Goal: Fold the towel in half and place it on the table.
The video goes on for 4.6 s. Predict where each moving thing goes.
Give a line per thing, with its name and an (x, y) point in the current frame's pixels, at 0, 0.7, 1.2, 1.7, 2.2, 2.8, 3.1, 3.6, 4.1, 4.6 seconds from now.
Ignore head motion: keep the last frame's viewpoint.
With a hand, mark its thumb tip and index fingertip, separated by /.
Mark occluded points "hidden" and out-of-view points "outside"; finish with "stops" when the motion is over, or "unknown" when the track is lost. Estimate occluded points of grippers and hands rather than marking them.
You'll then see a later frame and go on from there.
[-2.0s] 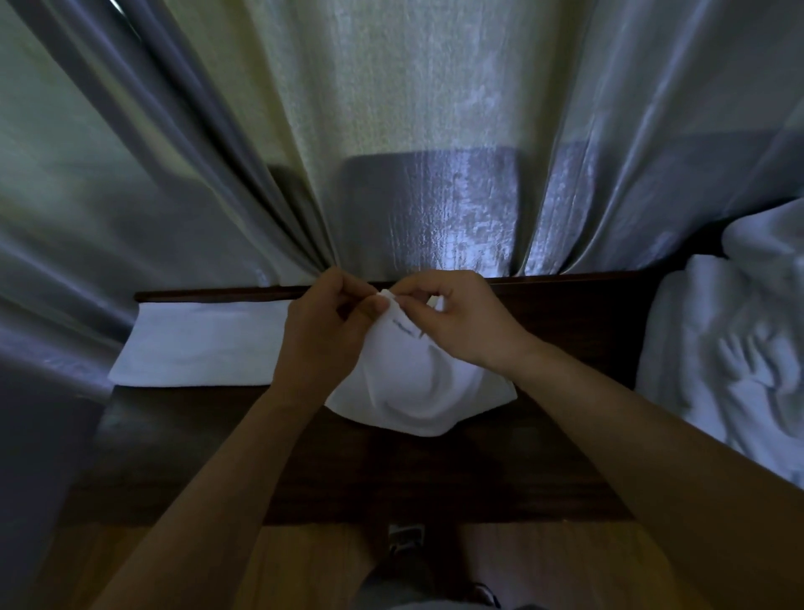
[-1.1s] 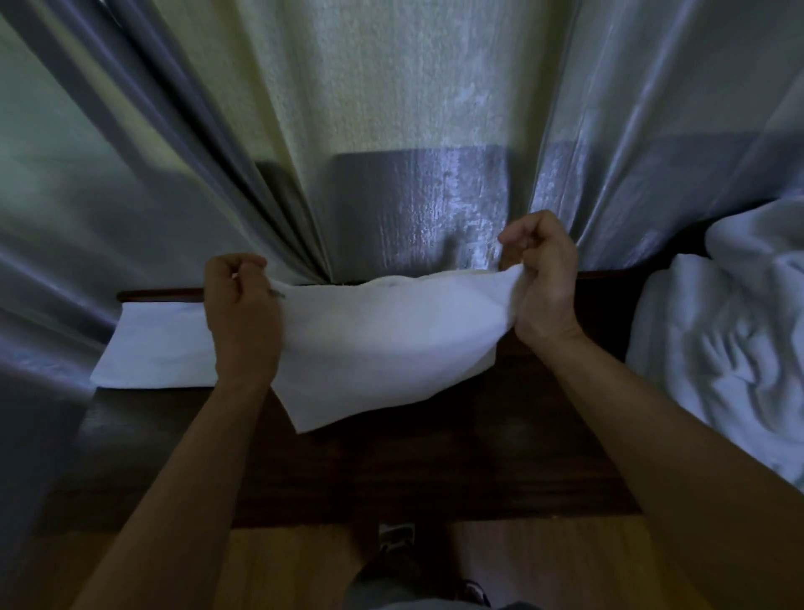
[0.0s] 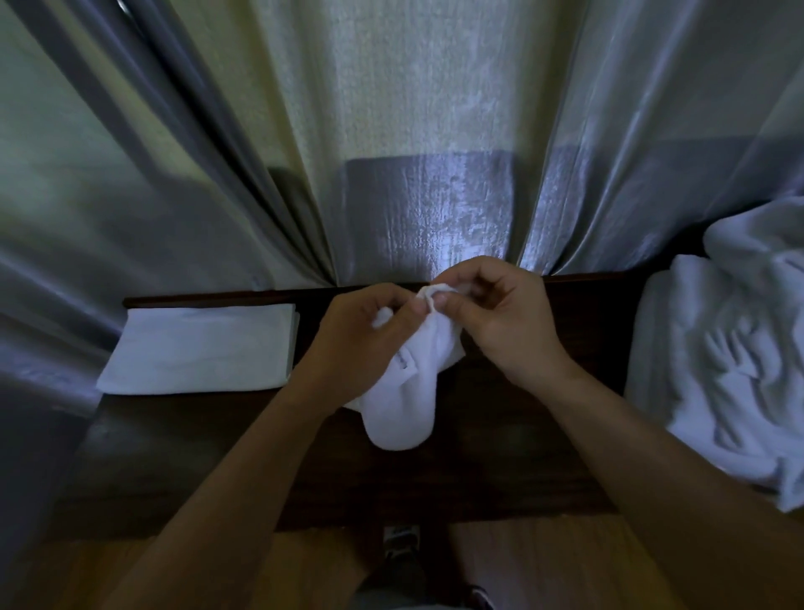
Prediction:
white towel with small logo: (404, 375) (408, 379) (411, 379) (416, 355) (426, 351) (417, 304) (439, 293) (433, 320) (423, 309) (421, 303)
left hand: (424, 297)/(431, 313) (407, 295)/(411, 295) (422, 295)/(433, 287) (421, 317)/(393, 294) (408, 295)/(397, 297) (273, 269)/(293, 269) (257, 262)/(254, 270) (214, 240)/(219, 238) (234, 258)/(235, 256) (251, 256)/(293, 257)
right hand: (438, 296)/(437, 285) (432, 318)/(429, 310) (434, 305)/(427, 282) (451, 278)/(443, 272) (460, 273)/(454, 272) (573, 208)/(573, 199) (620, 192)/(619, 192) (644, 191)/(636, 196) (617, 196)/(607, 199) (601, 204)/(567, 207)

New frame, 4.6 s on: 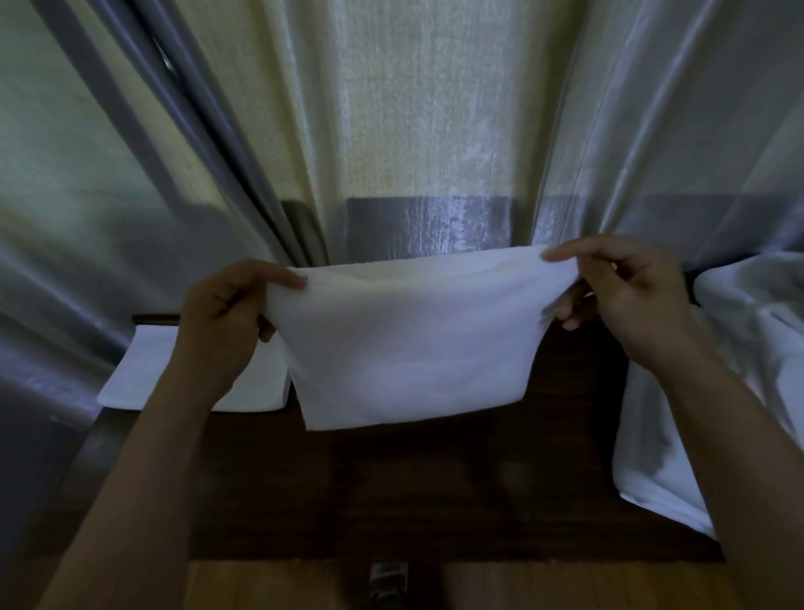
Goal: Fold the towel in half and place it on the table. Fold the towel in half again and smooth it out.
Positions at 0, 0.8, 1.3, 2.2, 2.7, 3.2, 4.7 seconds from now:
white towel with small logo: (412, 337) (424, 351) (415, 330) (425, 363) (422, 473) (415, 441) (408, 421)
left hand: (258, 285)/(296, 289) (278, 305)/(276, 296) (286, 284)/(273, 298) (291, 349)/(293, 355) (296, 546)/(305, 554) (308, 415)/(312, 419) (372, 413)/(357, 374)
right hand: (582, 254)/(550, 255) (592, 269)/(576, 262) (562, 270)/(551, 267) (557, 342)/(547, 336) (535, 541)/(528, 539) (519, 409)/(514, 412) (447, 409)/(455, 374)

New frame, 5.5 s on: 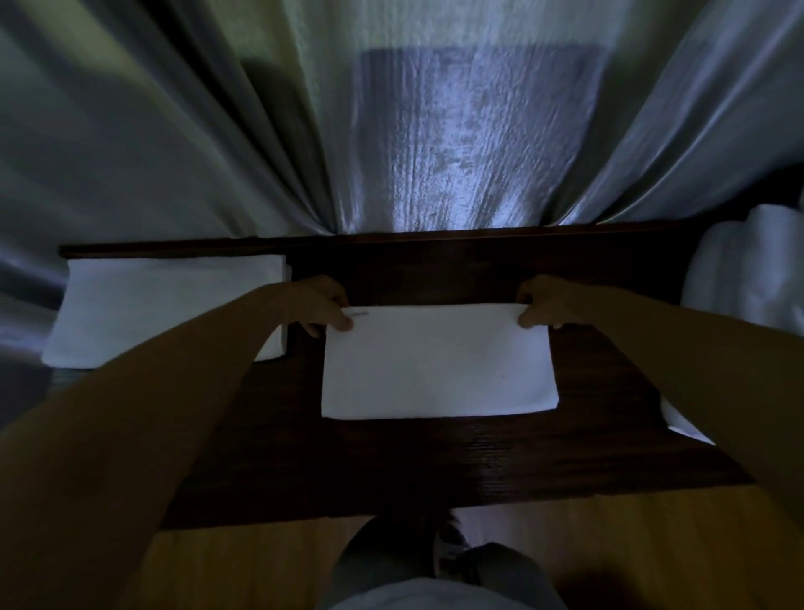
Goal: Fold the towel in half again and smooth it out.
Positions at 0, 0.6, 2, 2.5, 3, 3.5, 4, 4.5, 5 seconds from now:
white towel with small logo: (437, 361) (433, 406) (70, 314) (94, 310) (85, 292) (86, 288) (105, 295) (84, 319) (84, 319)
left hand: (352, 327)/(348, 312) (272, 345)/(267, 332) (40, 275)/(42, 271) (48, 273)/(56, 300) (33, 256)/(44, 277) (142, 300)/(145, 278) (140, 319)/(118, 265) (154, 315)/(138, 258) (296, 288)/(280, 292)
right hand: (523, 324)/(522, 311) (548, 324)/(541, 308) (239, 272)/(258, 262) (273, 269)/(290, 279) (271, 247)/(282, 263) (182, 307)/(187, 273) (218, 312)/(218, 268) (193, 298)/(202, 255) (382, 304)/(406, 309)

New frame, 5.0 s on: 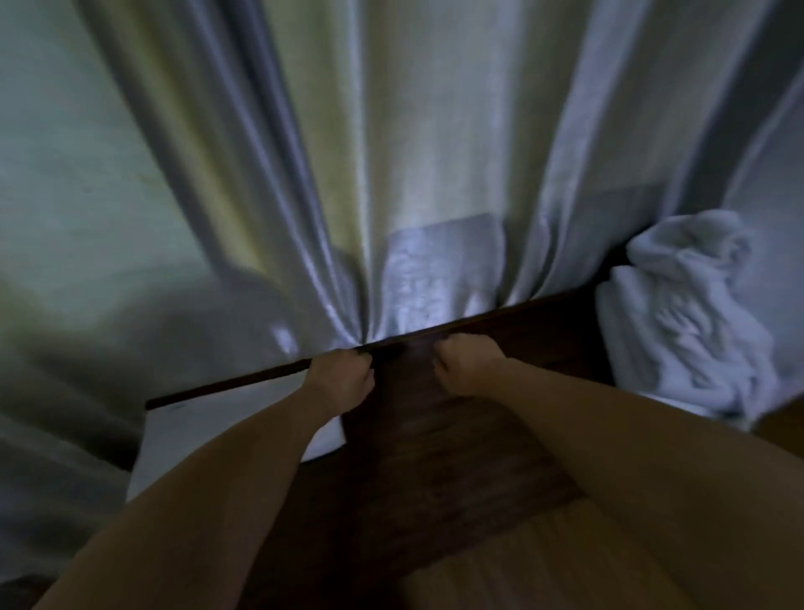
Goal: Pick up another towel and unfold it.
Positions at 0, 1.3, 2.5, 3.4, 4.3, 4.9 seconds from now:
plain white towel: (691, 248) (691, 248) (719, 263) (685, 240) (472, 240) (512, 269)
left hand: (372, 368)/(359, 375) (709, 310)/(721, 286) (675, 252)/(682, 247) (675, 166)/(680, 172) (511, 233)/(513, 224) (553, 289)/(544, 277)
right hand: (433, 360)/(445, 363) (795, 263)/(796, 251) (796, 181)/(786, 191) (756, 174)/(749, 187) (553, 237)/(558, 223) (603, 100)/(611, 146)

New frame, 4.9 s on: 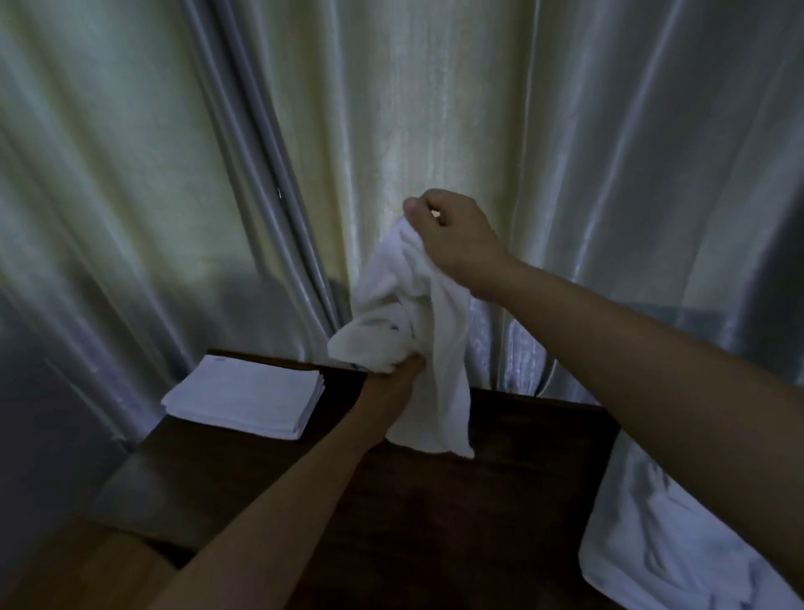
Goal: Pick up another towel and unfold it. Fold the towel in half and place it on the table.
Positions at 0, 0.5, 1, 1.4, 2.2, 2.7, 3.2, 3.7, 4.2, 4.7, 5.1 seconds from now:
plain white towel: (415, 327) (416, 394) (365, 380) (339, 348) (330, 316) (380, 222) (356, 362) (375, 481) (381, 478) (401, 485) (401, 482)
left hand: (422, 350)/(413, 336) (389, 315)/(405, 316) (372, 307)/(378, 274) (328, 210)/(333, 228) (255, 132)/(259, 140) (253, 44)/(267, 50) (257, 283)/(269, 293) (290, 460)/(296, 467) (345, 390)/(350, 402) (357, 395)/(356, 403) (361, 400)/(353, 403)
right hand: (412, 198)/(421, 233) (375, 296)/(370, 298) (360, 293)/(381, 269) (387, 328)/(394, 331) (439, 171)/(447, 179) (512, 12)/(506, 47) (470, 276)/(469, 292) (435, 461)/(435, 473) (463, 405)/(462, 413) (469, 409)/(473, 418) (462, 413)/(467, 420)

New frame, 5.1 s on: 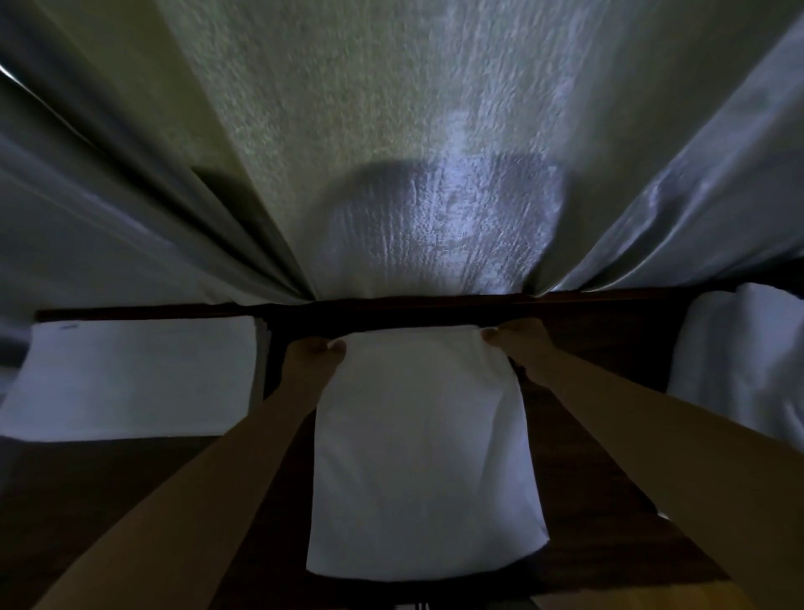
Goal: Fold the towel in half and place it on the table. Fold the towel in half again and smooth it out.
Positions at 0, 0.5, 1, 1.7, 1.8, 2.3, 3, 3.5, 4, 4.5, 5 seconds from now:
plain white towel: (423, 453) (423, 453) (420, 455) (402, 363) (405, 354) (419, 389) (399, 462) (397, 479) (400, 422) (406, 411) (409, 420)
left hand: (336, 348)/(325, 361) (335, 349)/(334, 359) (309, 356)/(309, 353) (119, 264)/(113, 250) (87, 226)/(64, 183) (211, 257)/(222, 259) (261, 525)/(261, 530) (268, 531)/(274, 532) (291, 368)/(292, 363) (318, 355)/(314, 365) (315, 440)/(311, 430)
right hand: (484, 335)/(490, 342) (481, 337)/(486, 339) (514, 344)/(512, 337) (726, 310)/(716, 296) (774, 282)/(774, 236) (658, 301)/(645, 284) (524, 531)/(518, 523) (521, 559)/(519, 555) (502, 384)/(493, 379) (496, 366)/(495, 366) (496, 391)/(506, 391)

